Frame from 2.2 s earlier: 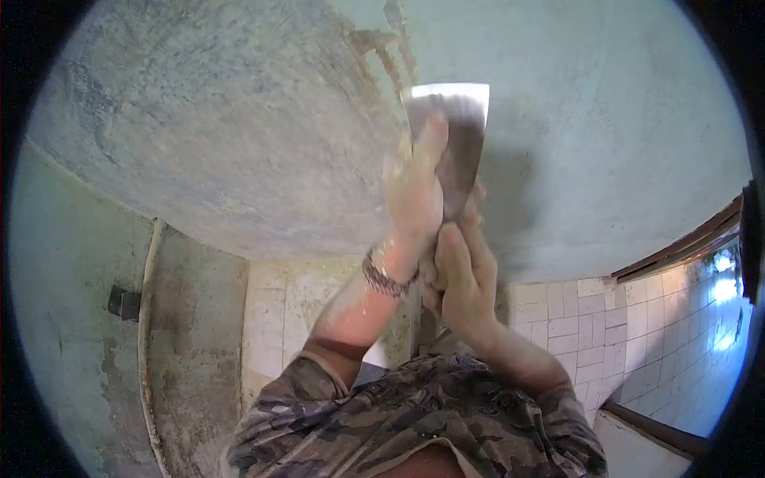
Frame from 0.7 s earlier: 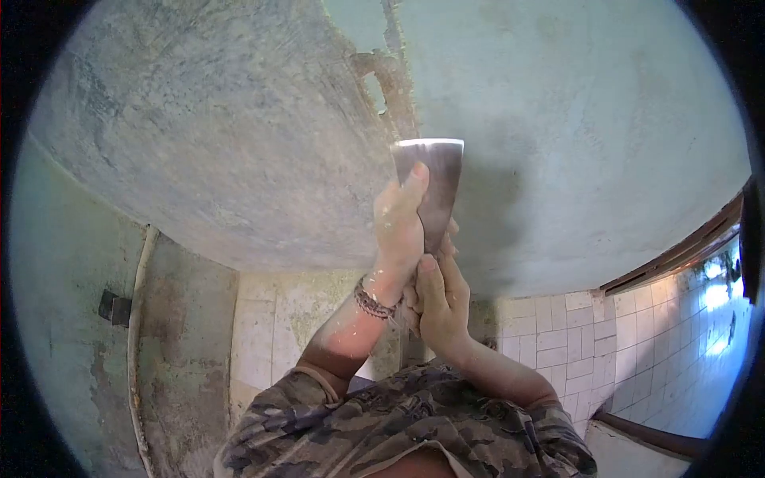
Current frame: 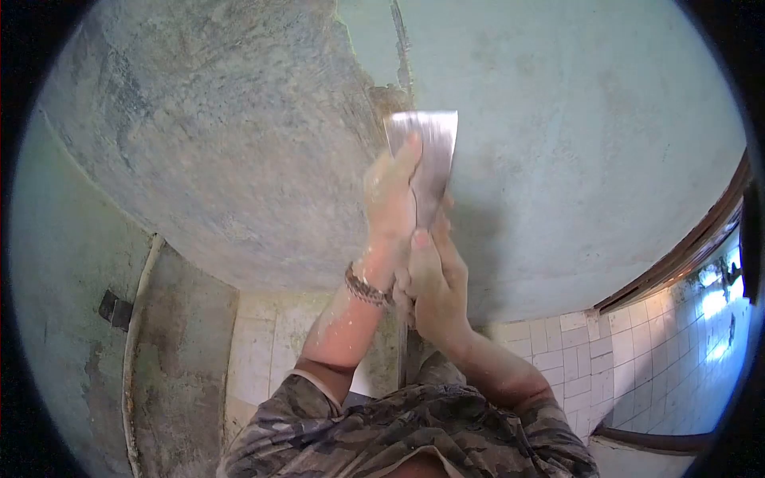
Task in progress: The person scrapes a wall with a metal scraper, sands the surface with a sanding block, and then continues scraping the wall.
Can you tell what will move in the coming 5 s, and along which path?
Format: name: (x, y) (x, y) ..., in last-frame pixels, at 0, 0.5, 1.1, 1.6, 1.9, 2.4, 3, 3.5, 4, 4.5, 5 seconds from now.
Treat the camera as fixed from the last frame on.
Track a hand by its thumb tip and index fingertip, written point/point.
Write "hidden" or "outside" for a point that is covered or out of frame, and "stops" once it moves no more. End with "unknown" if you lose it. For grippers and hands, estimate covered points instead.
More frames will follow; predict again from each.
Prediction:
metal scraper with wooden handle: (426, 206) (431, 151) (441, 166) (422, 70) (424, 64) (421, 60) (437, 77) (437, 84) (449, 126) (447, 68) (448, 85)
left hand: (408, 120)/(433, 144) (417, 88)/(440, 115) (412, 74)/(440, 102) (400, 9)/(432, 44) outside/(431, 31) outside/(431, 29) outside/(430, 31) (410, 13)/(437, 48) (424, 31)/(448, 67) outside/(441, 32) (417, 0)/(442, 41)
right hand: (423, 216)/(424, 181) (426, 197)/(403, 195) (436, 194)/(419, 206) (424, 122)/(397, 130) (423, 110)/(394, 113) (416, 107)/(394, 132) (433, 105)/(402, 116) (433, 139)/(410, 173) (445, 158)/(421, 175) (442, 113)/(418, 143) (443, 122)/(426, 159)

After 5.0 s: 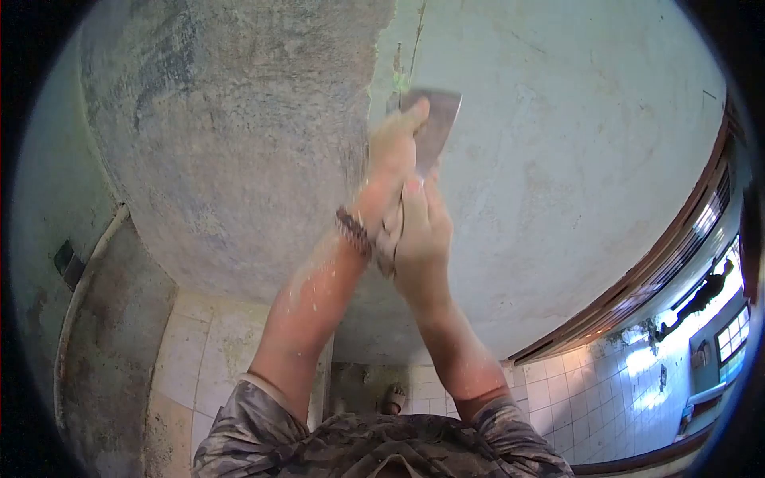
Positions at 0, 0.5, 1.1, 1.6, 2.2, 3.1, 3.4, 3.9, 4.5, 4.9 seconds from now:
metal scraper with wooden handle: (424, 161) (426, 148) (423, 169) (418, 155) (418, 144) (418, 157) (418, 160) (408, 219) (400, 239) (408, 223)
left hand: (423, 102)/(427, 131) (426, 89)/(428, 115) (424, 98)/(430, 125) (418, 104)/(422, 133) (417, 95)/(425, 124) (416, 98)/(420, 124) (418, 101)/(421, 127) (352, 113)/(361, 142) (369, 175)/(374, 184) (399, 213)/(414, 184)
right hand: (418, 182)/(404, 200) (413, 173)/(393, 171) (418, 183)/(403, 200) (407, 180)/(394, 188) (397, 175)/(388, 185) (407, 177)/(388, 172) (413, 183)/(393, 179) (413, 238)/(393, 216) (411, 260)/(392, 261) (414, 237)/(401, 214)

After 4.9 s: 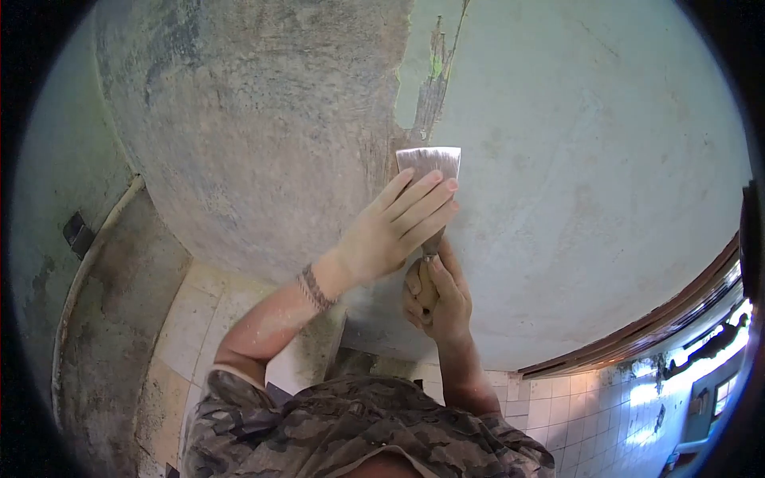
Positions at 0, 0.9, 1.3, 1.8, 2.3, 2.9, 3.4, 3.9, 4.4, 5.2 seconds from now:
metal scraper with wooden handle: (432, 239) (411, 207) (419, 195) (418, 222) (430, 178) (428, 181) (419, 222) (446, 167) (461, 143) (467, 172)
left hand: (422, 226)/(444, 194) (432, 181)/(454, 161) (441, 167)/(462, 148) (443, 180)/(464, 167) (456, 148)/(480, 135) (456, 151)/(483, 133) (448, 187)/(472, 166) (474, 140)/(501, 118) (485, 123)/(511, 100) (500, 126)/(526, 104)
right hand: (436, 257)/(426, 224) (405, 227)/(412, 199) (415, 213)/(414, 185) (419, 232)/(416, 196) (430, 198)/(414, 168) (423, 204)/(419, 170) (418, 234)/(408, 202) (446, 184)/(448, 148) (460, 173)/(455, 135) (477, 180)/(462, 138)

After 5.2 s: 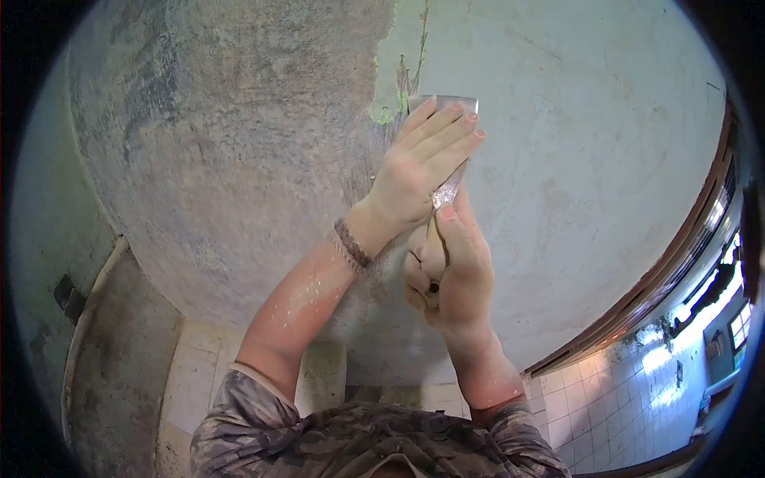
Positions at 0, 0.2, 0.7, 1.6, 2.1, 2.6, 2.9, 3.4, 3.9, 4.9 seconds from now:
metal scraper with wooden handle: (446, 191) (453, 143) (453, 174) (449, 88) (446, 73) (425, 147) (425, 115) (429, 173) (445, 103) (434, 102)
left hand: (468, 146)/(487, 123) (472, 123)/(489, 98) (470, 130)/(485, 110) (467, 71)/(481, 49) (468, 56)/(482, 32) (449, 97)/(462, 74) (447, 89)/(461, 67) (448, 124)/(466, 106) (462, 89)/(478, 67) (448, 75)/(465, 55)
right hand: (457, 196)/(437, 162) (459, 170)/(437, 138) (462, 175)/(449, 137) (455, 108)/(433, 82) (457, 88)/(428, 66) (434, 144)/(413, 121) (433, 122)/(414, 99) (443, 166)/(415, 141) (455, 131)/(427, 105) (442, 111)/(412, 101)

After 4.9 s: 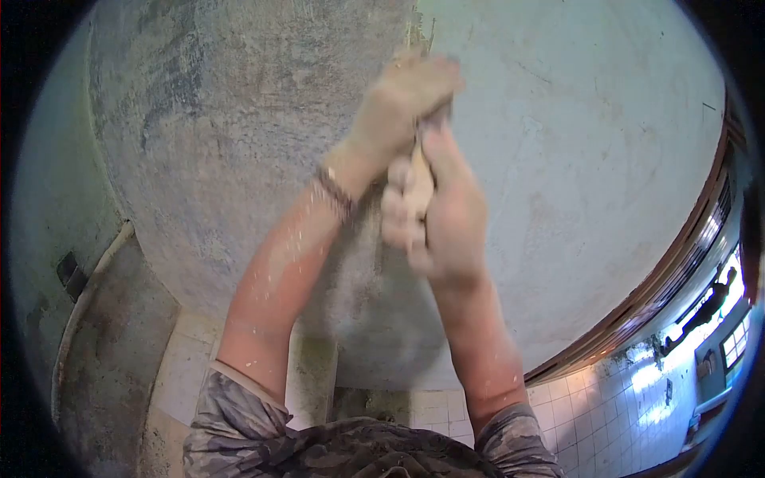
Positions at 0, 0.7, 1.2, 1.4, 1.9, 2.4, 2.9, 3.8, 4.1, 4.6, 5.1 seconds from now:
metal scraper with wooden handle: (432, 121) (409, 244) (479, 58) (412, 33) (416, 44) (408, 60) (397, 69) (432, 68) (442, 71) (444, 72) (446, 79)
left hand: (446, 98)/(462, 80) (412, 216)/(427, 194) (444, 101)/(453, 68) (408, 35)/(402, 29) (411, 58)/(412, 46) (393, 69)/(397, 60) (398, 82)/(402, 69) (416, 77)/(415, 69) (422, 82)/(418, 76) (430, 91)/(426, 82) (433, 101)/(426, 93)
right hand: (436, 130)/(413, 120) (413, 268)/(408, 243) (457, 51)/(444, 55) (416, 3)/outside (426, 41)/(422, 28) (418, 54)/(414, 36) (408, 60)/(403, 46) (449, 70)/(442, 53) (449, 77)/(443, 60) (453, 74)/(451, 56) (448, 85)/(448, 66)

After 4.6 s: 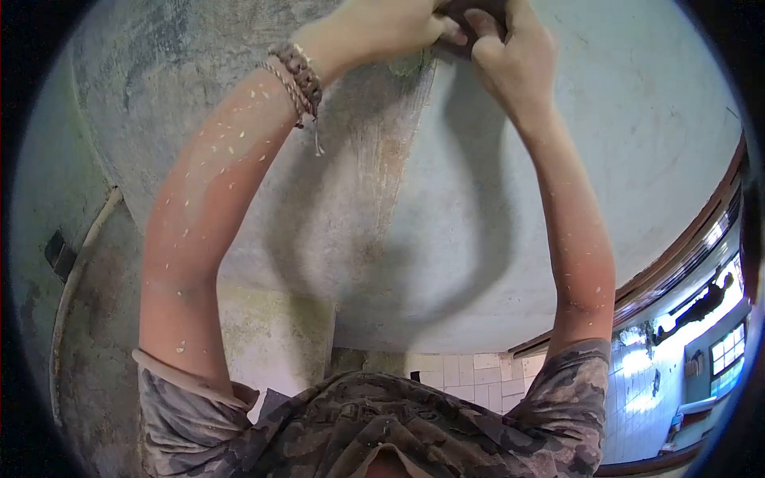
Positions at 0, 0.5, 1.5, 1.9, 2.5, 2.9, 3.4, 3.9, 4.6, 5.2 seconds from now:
metal scraper with wooden handle: (476, 7) (478, 14) (530, 61) (530, 97) (514, 108) (521, 113) (512, 111) (505, 107) (514, 108) (517, 110)
left hand: (458, 25)/(453, 16) (461, 36)/(452, 27) (408, 99)/(393, 59) (399, 107)/(392, 62) (445, 142)/(457, 106) unknown
right hand: (487, 10)/outside (480, 21)/(480, 2) (562, 25)/(529, 29) (603, 85)/(556, 107) (572, 103)/(533, 116) (572, 107)/(535, 119) (551, 93)/(518, 107) (542, 82)/(511, 110) (553, 73)/(526, 105) (545, 72)/(516, 102)

